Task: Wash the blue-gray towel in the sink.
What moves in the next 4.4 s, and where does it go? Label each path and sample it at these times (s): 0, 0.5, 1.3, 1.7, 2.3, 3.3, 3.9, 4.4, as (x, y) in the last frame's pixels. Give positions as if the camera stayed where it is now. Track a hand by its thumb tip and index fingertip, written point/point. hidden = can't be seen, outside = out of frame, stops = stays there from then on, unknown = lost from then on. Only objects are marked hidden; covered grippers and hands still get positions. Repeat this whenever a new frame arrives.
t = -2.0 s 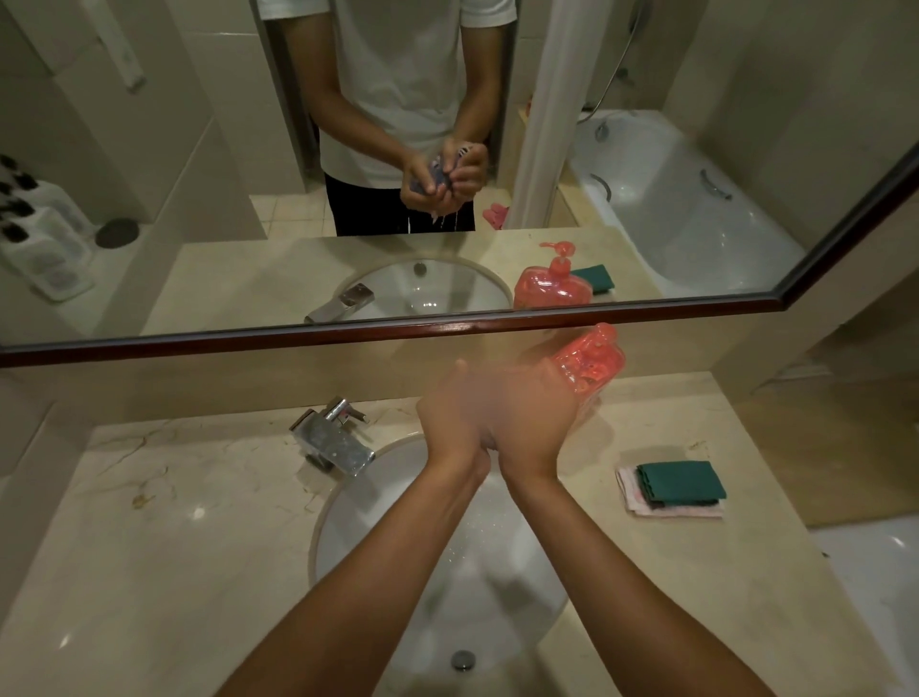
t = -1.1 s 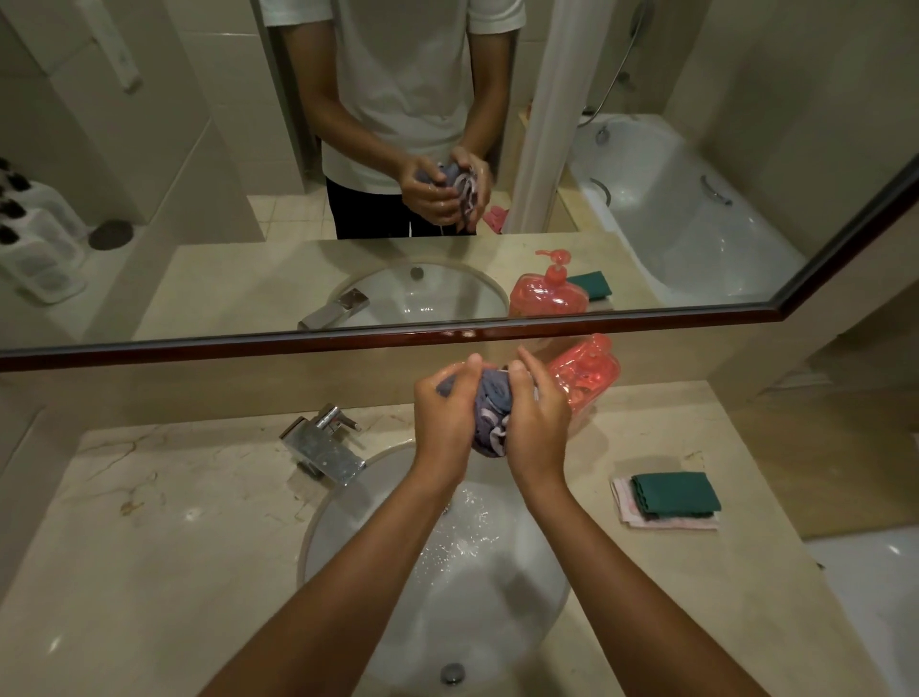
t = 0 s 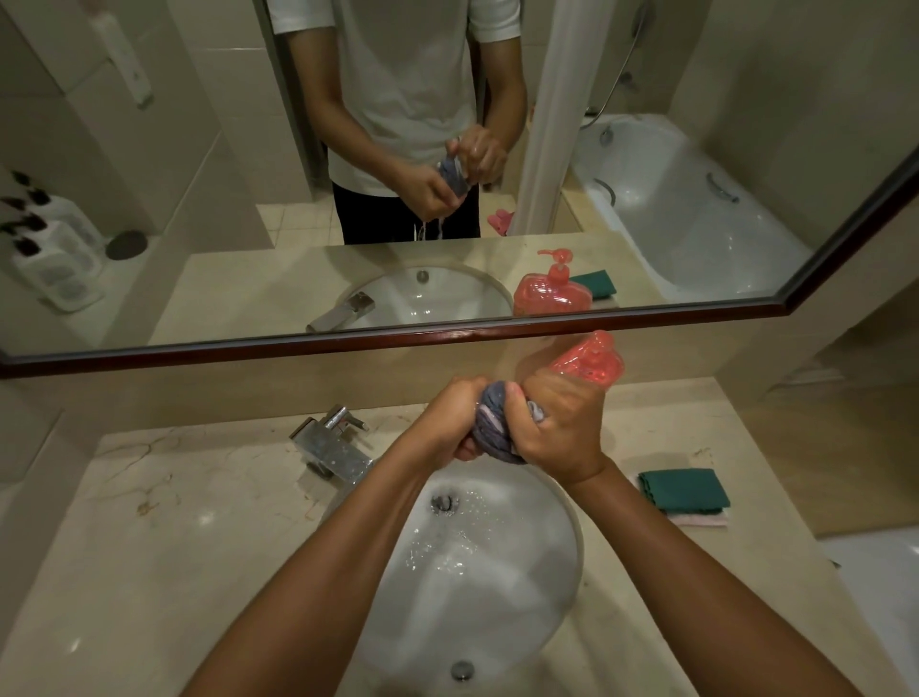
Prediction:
blue-gray towel: (497, 421) (502, 429) (495, 398) (456, 390) (509, 413) (597, 383) (656, 364) (680, 318)
left hand: (487, 388)/(495, 411) (488, 379)/(498, 417) (473, 330)/(425, 392) (465, 276)/(446, 298) (587, 309)/(589, 351) (572, 206)/(649, 287) (642, 207)/(657, 235) (534, 117)/(546, 78)
right hand: (518, 371)/(531, 413) (528, 386)/(526, 408) (552, 323)/(526, 356) (495, 328)/(487, 343) (606, 261)/(592, 305) (657, 231)/(619, 243) (787, 122)/(723, 181) (850, 164)/(846, 197)

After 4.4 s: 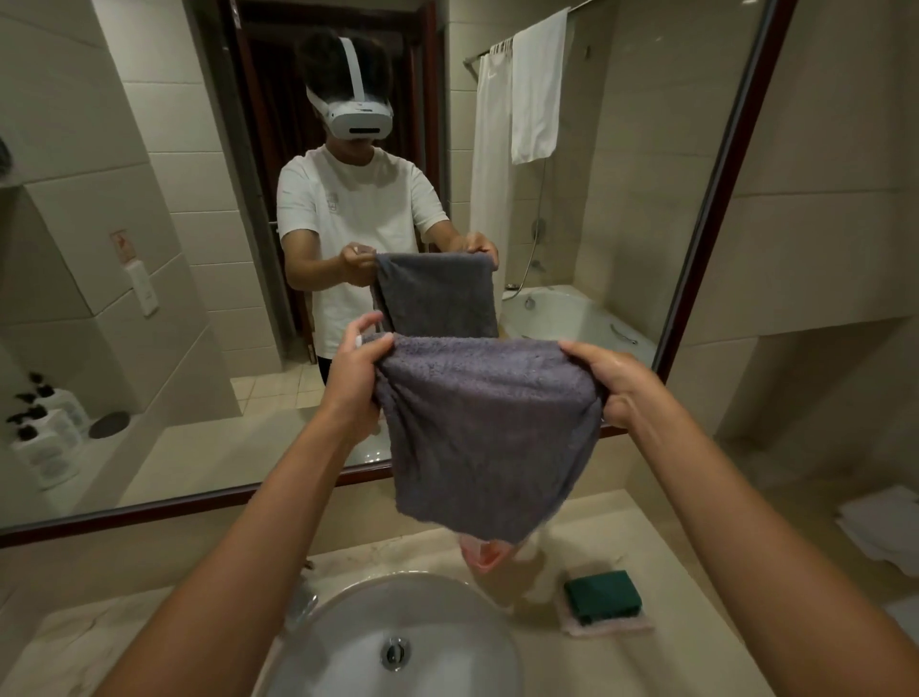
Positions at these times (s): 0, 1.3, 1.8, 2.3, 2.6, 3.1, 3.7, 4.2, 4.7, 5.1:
blue-gray towel: (488, 431) (495, 456) (486, 464) (483, 432) (486, 442) (502, 525) (468, 476) (454, 455) (513, 459) (498, 438)
left hand: (391, 336)/(395, 319) (372, 349)/(379, 345) (378, 376)/(373, 356) (367, 340)/(360, 350) (380, 349)/(377, 355) (490, 371)/(498, 379) (460, 340)/(473, 345) (410, 321)/(423, 332) (492, 415)/(500, 397) (477, 388)/(499, 381)
right hand: (553, 345)/(553, 361) (593, 363)/(590, 351) (599, 377)/(596, 356) (613, 344)/(614, 349) (601, 371)/(604, 372) (494, 377)/(495, 377) (507, 396)/(500, 338) (492, 377)/(495, 370) (535, 334)/(513, 348) (534, 385)/(500, 412)

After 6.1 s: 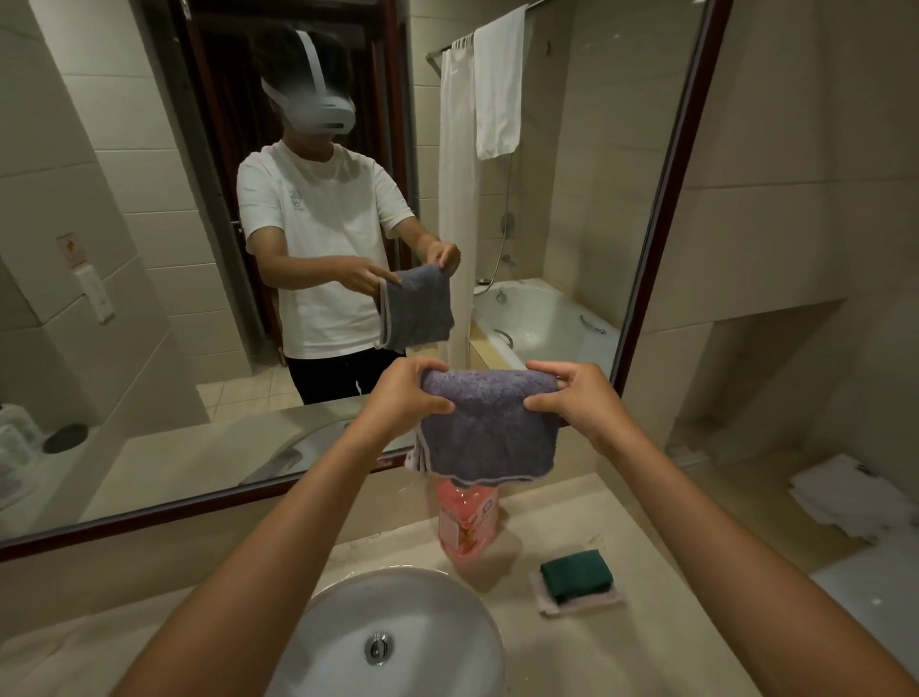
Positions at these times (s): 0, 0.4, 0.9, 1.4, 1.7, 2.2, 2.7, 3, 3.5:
blue-gray towel: (487, 425) (487, 433) (541, 485) (625, 484) (668, 539) (659, 607) (621, 660) stops
left hand: (451, 407)/(448, 371) (457, 391)/(457, 383) (513, 453)/(528, 461) (608, 457)/(603, 451) (625, 514)/(595, 485) (626, 607)/(613, 603) (591, 647)/(569, 643) (559, 578)/(534, 604) (577, 576)/(569, 587)
right hand: (524, 403)/(523, 368) (533, 405)/(540, 405) (572, 420)/(559, 425) (663, 468)/(631, 475) (703, 529)/(693, 486) (688, 602)/(705, 601) (642, 632)/(653, 619) (612, 561)/(621, 582) (607, 577)/(605, 576)

